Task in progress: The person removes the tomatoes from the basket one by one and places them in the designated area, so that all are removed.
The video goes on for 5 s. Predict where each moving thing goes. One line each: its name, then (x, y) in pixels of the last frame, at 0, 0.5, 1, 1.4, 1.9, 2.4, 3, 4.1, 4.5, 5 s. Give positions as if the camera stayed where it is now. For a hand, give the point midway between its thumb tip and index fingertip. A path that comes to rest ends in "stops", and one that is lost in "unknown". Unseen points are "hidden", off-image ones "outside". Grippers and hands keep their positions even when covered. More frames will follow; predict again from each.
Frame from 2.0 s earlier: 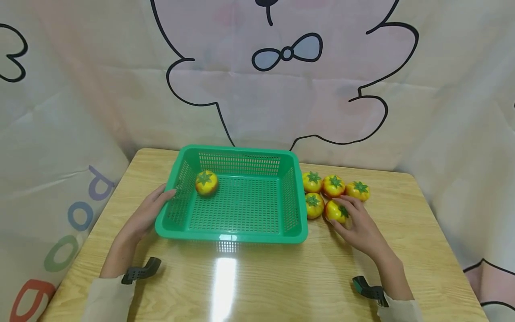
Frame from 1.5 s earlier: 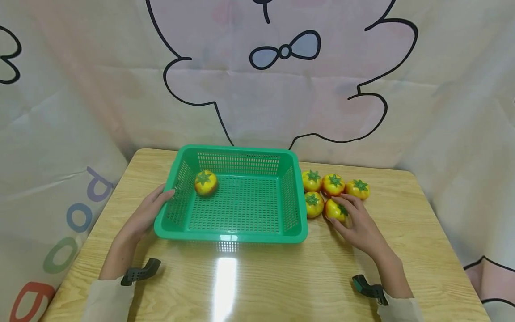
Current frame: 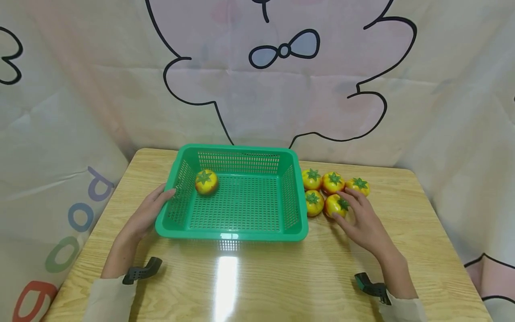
right hand: (340, 206) (334, 198) (319, 187) (306, 182) (290, 180) (273, 175) (246, 170) (204, 183) (203, 187) (207, 188)

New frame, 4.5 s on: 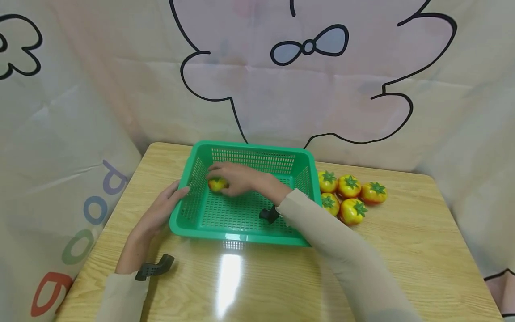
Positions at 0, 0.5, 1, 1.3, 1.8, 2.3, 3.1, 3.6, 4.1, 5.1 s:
yellow-red toy tomato: (218, 183) (220, 184) (221, 186) (221, 186) (222, 188) (229, 184) (240, 184) (254, 184) (268, 183) (292, 186)
right hand: (216, 185) (220, 187) (221, 187) (219, 188) (221, 191) (228, 187) (238, 189) (252, 190) (266, 189) (291, 192)

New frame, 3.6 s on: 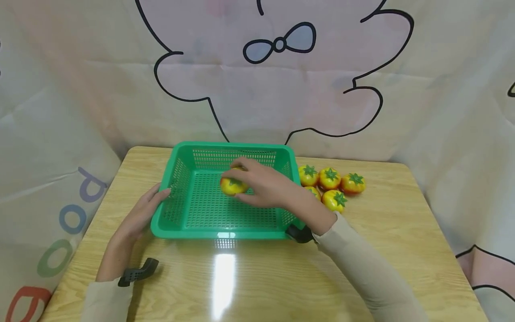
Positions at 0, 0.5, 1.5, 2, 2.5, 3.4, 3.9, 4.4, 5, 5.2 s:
yellow-red toy tomato: (234, 182) (247, 180) (271, 182) (286, 184) (295, 189) (321, 190) (333, 191) (349, 194) (360, 197) (361, 197)
right hand: (232, 188) (245, 187) (269, 188) (284, 190) (294, 194) (323, 193) (334, 195) (351, 198) (361, 197) (363, 198)

